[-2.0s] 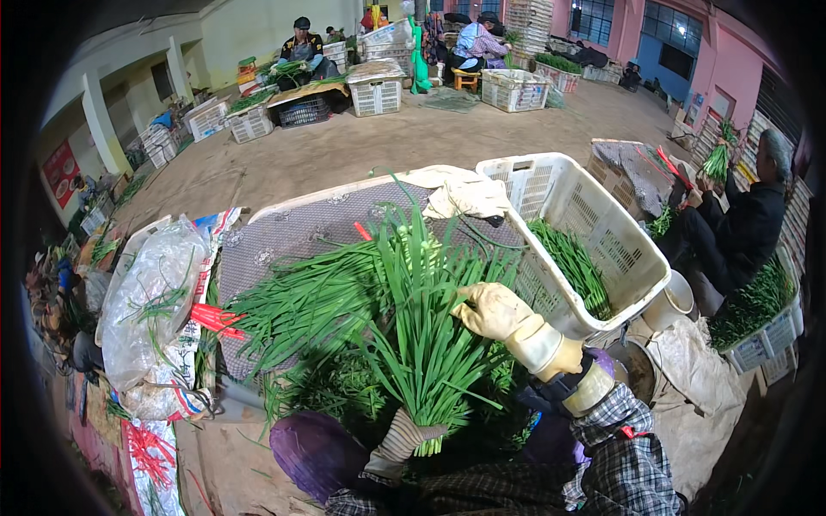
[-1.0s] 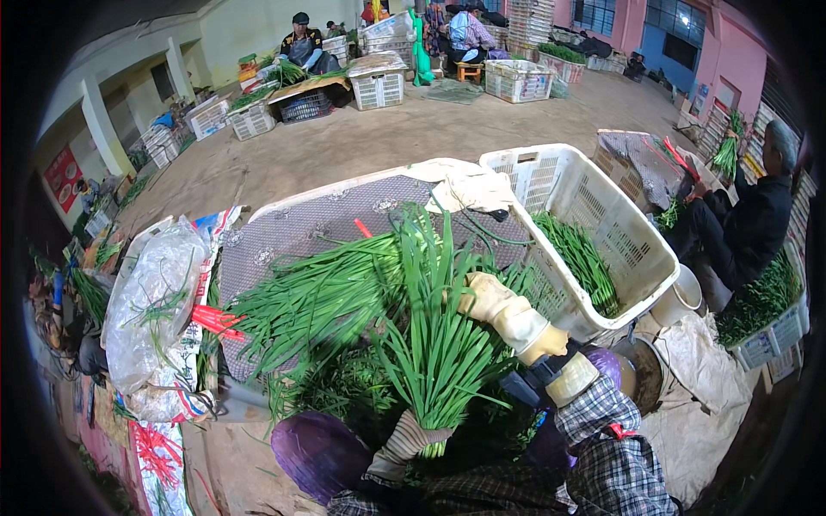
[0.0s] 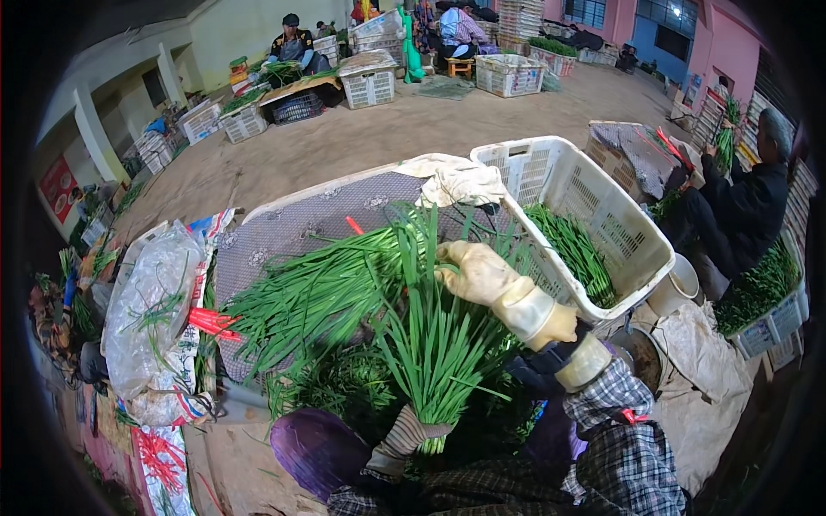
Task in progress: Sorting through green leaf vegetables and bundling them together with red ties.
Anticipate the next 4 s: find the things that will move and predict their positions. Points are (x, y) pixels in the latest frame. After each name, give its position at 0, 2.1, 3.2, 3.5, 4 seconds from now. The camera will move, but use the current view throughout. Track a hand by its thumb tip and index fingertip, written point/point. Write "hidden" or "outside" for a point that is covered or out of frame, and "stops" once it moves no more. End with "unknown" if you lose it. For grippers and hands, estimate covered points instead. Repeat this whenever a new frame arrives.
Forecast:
bunch of green garlic chives: (432, 338) (425, 346) (433, 327) (458, 328) (383, 396)
left hand: (453, 428)/(451, 399) (451, 432)/(448, 396) (462, 423)/(447, 388) (466, 440)/(460, 394) (395, 400)/(405, 380)
right hand: (447, 269)/(444, 261) (459, 280)/(459, 272) (506, 404)/(453, 378) (464, 377)/(453, 356) (430, 416)/(435, 358)

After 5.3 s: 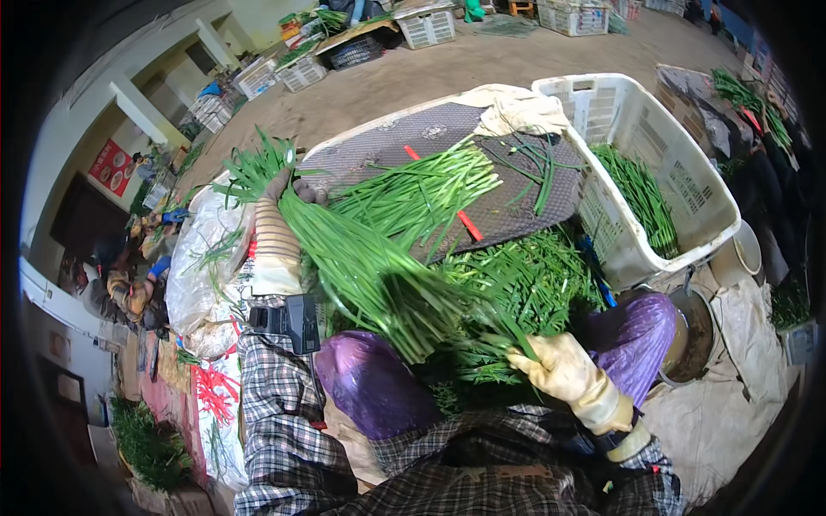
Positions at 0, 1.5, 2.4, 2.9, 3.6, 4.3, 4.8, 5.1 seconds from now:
bunch of green garlic chives: (355, 264) (361, 235) (367, 212) (372, 211) (346, 209) (364, 218) (354, 204) (377, 197)
left hand: (287, 167)/(293, 185) (271, 150)/(274, 181) (281, 135)/(295, 152) (266, 150)/(278, 152) (251, 162)/(262, 163) (267, 169)/(286, 162) (251, 171)/(277, 160) (274, 154)/(302, 149)
right hand: (511, 361)/(525, 354) (511, 319)/(518, 321) (459, 291)/(449, 256) (515, 274)/(475, 246) (470, 337)/(472, 278) (473, 280)/(458, 295) (512, 344)/(505, 328) (479, 254)/(475, 248)

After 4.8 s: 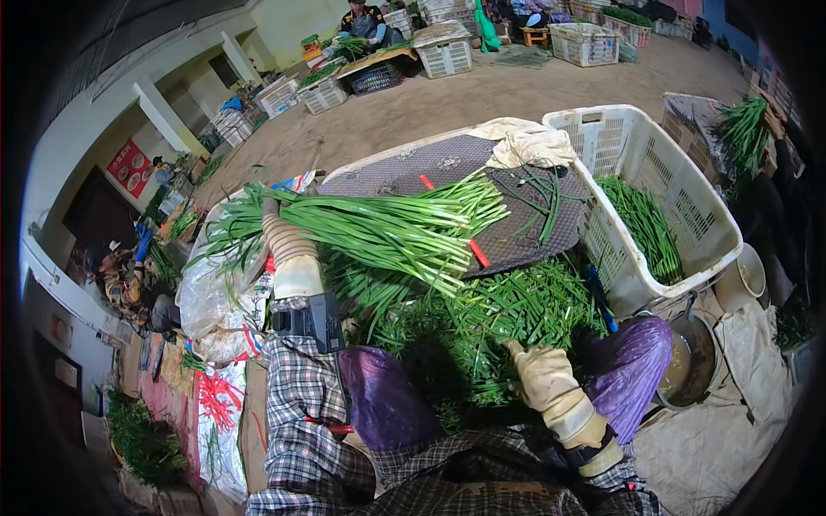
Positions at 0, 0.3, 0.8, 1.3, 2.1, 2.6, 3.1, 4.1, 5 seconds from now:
bunch of green garlic chives: (361, 230) (384, 224) (390, 228) (387, 233) (363, 252) (374, 254) (355, 236) (415, 338) (438, 344)
left hand: (266, 192)/(290, 184) (288, 178)/(315, 175) (299, 171)/(325, 168) (279, 173)/(290, 189) (275, 177)/(286, 181) (273, 172)/(286, 176) (265, 189)/(276, 197) (409, 381)/(426, 382) (450, 398)/(471, 363)
right hand: (508, 365)/(501, 349) (476, 279)/(473, 274) (467, 307)/(479, 285) (502, 362)/(510, 326) (575, 346)/(526, 315) (521, 259)/(499, 239) (454, 342)/(432, 359) (499, 296)/(447, 285) (532, 268)/(496, 262)

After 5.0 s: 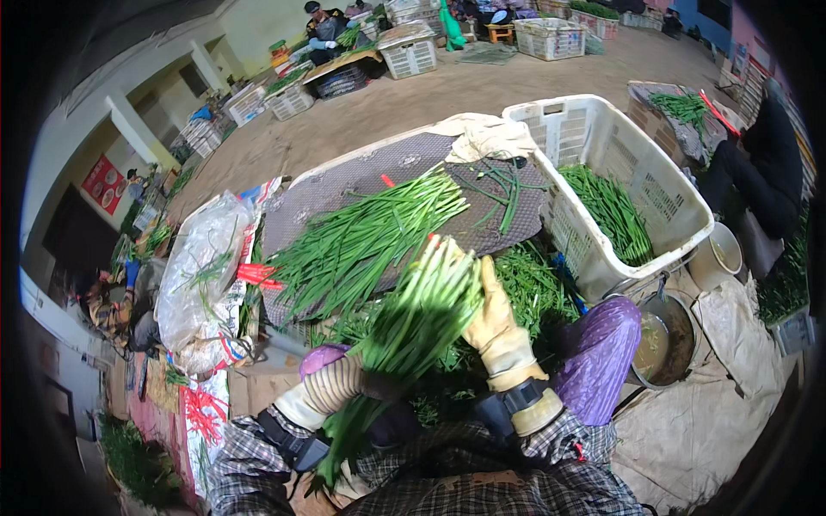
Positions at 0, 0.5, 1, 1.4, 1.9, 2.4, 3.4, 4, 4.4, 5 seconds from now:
bunch of green garlic chives: (403, 338) (396, 353) (392, 349) (382, 336) (383, 328) (368, 327) (363, 322) (423, 366) (451, 338) (351, 192)
left hand: (418, 391)/(437, 356) (359, 392)/(376, 350) (359, 385)/(367, 338) (358, 377)/(359, 334) (373, 372)/(378, 326) (367, 375)/(367, 328) (358, 385)/(361, 347) (406, 408)/(438, 379) (459, 372)/(426, 277) (385, 199)/(386, 154)
right hand: (492, 258)/(456, 255) (444, 295)/(461, 291) (459, 293)/(475, 285) (506, 299)/(491, 295) (429, 304)/(443, 307) (522, 295)/(527, 286) (482, 345)/(496, 300) (470, 299)/(435, 266) (470, 277)/(477, 250) (487, 237)/(493, 217)

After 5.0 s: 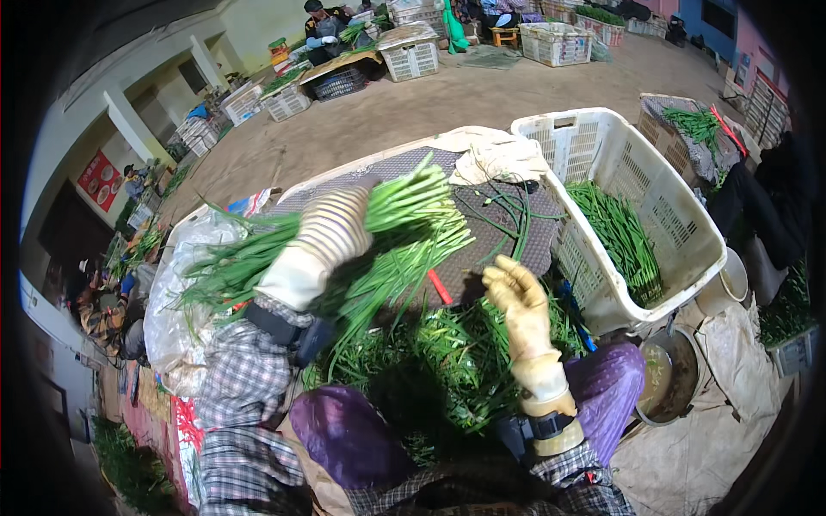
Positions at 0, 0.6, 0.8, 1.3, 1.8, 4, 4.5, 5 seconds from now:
bunch of green garlic chives: (329, 230) (365, 246) (361, 250) (361, 251) (360, 254) (362, 263) (351, 272) (343, 274)
red tie strip: (439, 286) (439, 286) (439, 286) (439, 286) (439, 286) (432, 281) (426, 233) (399, 230)
left hand: (368, 238)/(369, 183) (411, 247)/(388, 202) (415, 249)/(391, 204) (418, 249)/(389, 203) (419, 243)/(386, 200) (431, 279)/(403, 221) (430, 266)/(411, 221) (423, 256)/(398, 219)
right hand: (486, 286)/(492, 260) (469, 194)/(477, 184) (460, 201)/(462, 194) (445, 226)/(462, 218) (460, 211)/(465, 213) (447, 290)/(443, 278) (432, 236)/(437, 235) (403, 220)/(408, 222)

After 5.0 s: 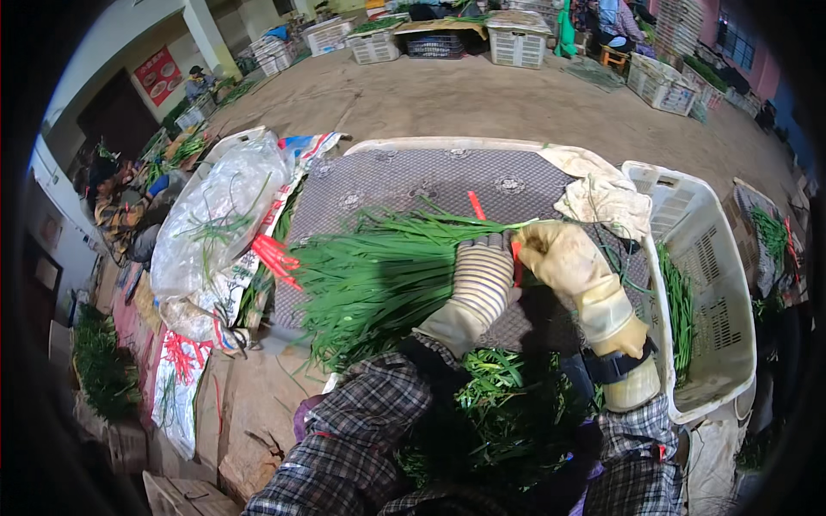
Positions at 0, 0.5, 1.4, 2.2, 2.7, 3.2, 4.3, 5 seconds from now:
bunch of green garlic chives: (419, 271) (413, 242) (445, 279) (412, 290) (417, 285) (422, 281) (410, 273) (433, 269)
red tie strip: (516, 258) (503, 225) (506, 213) (493, 250) (483, 273) (509, 292) (509, 274) (502, 293)
left hand: (515, 284)/(504, 232) (514, 261)/(512, 217) (523, 301)/(521, 252) (483, 299)/(477, 279) (486, 319)/(481, 284) (511, 293)/(513, 276) (507, 259)/(505, 254) (515, 269)/(515, 265)
right hand: (522, 247)/(524, 249) (515, 198)/(520, 201) (494, 205)/(499, 211) (471, 302)/(478, 304) (515, 324)/(521, 291) (515, 285)/(524, 286) (509, 236)/(517, 238) (498, 248)/(500, 242)

